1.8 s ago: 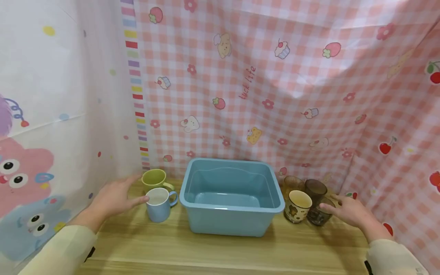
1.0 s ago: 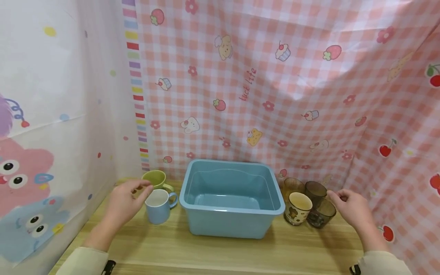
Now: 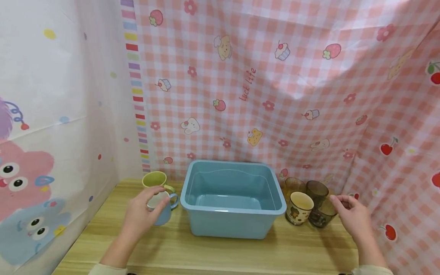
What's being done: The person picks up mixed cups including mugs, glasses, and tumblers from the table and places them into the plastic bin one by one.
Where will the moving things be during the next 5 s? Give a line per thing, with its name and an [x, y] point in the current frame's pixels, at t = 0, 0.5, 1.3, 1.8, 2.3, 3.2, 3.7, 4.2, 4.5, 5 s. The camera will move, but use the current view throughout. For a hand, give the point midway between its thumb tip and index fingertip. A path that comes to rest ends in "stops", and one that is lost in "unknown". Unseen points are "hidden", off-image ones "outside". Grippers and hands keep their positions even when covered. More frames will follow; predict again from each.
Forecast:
left hand: [169, 192] [178, 196] [185, 201] stops
right hand: [326, 195] [320, 194] [310, 198] [305, 201] [306, 203] [305, 210] [307, 214] [309, 213] [309, 213] [305, 213]

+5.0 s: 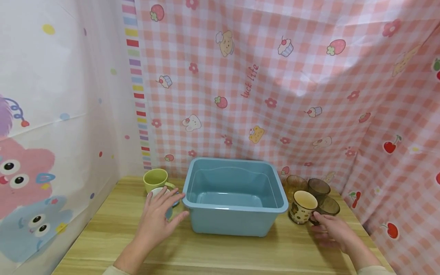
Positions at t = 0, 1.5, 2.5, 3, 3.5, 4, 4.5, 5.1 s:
cream patterned mug with dark handle: [303, 207] [303, 206] [303, 205] [305, 200] [306, 190] [308, 178] [308, 169] [304, 160]
right hand: [307, 211] [308, 210] [309, 209] [311, 204] [312, 196] [314, 185] [316, 175] [311, 164]

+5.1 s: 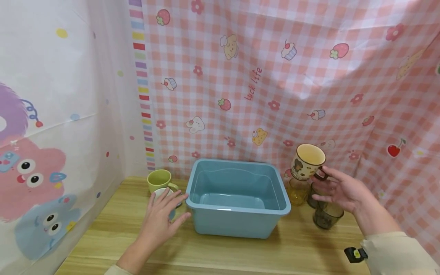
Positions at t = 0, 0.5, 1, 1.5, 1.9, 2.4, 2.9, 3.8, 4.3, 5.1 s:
cream patterned mug with dark handle: [307, 162] [301, 158] [294, 155] [286, 152] [278, 150] [266, 152] [255, 158] [238, 173] [231, 181] [221, 190]
right hand: [314, 167] [309, 163] [302, 159] [294, 157] [284, 155] [274, 158] [264, 161] [248, 174] [243, 181] [232, 187]

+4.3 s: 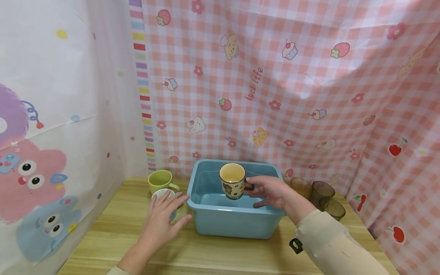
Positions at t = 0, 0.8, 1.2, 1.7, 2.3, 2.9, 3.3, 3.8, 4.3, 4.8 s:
cream patterned mug with dark handle: [232, 181] [223, 190] [217, 194] [214, 197] [212, 201] [211, 202] [213, 202] [213, 202] [208, 202] [209, 202]
right hand: [244, 181] [233, 187] [229, 192] [226, 195] [224, 201] [223, 203] [226, 205] [225, 206] [220, 203] [227, 196]

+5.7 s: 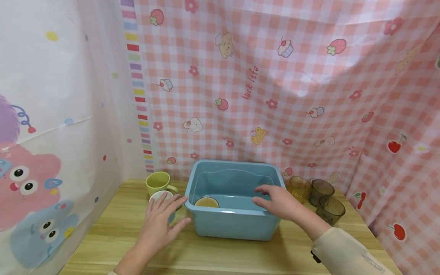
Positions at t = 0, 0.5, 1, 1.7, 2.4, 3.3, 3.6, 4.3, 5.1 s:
right hand: [250, 193] [254, 193] [260, 196] [278, 191] [308, 181] [325, 187] [325, 192] [323, 197] [322, 198]

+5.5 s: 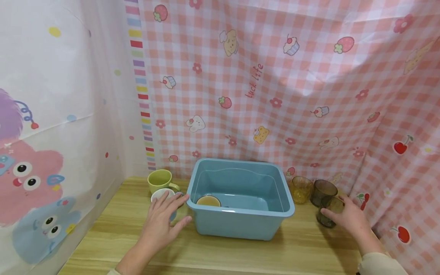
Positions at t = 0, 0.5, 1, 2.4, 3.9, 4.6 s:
smoky gray glass tumbler: [330, 212] [330, 213] [331, 212] [318, 186] [278, 164] [261, 162]
right hand: [325, 198] [327, 196] [327, 194] [317, 170] [273, 149] [257, 147]

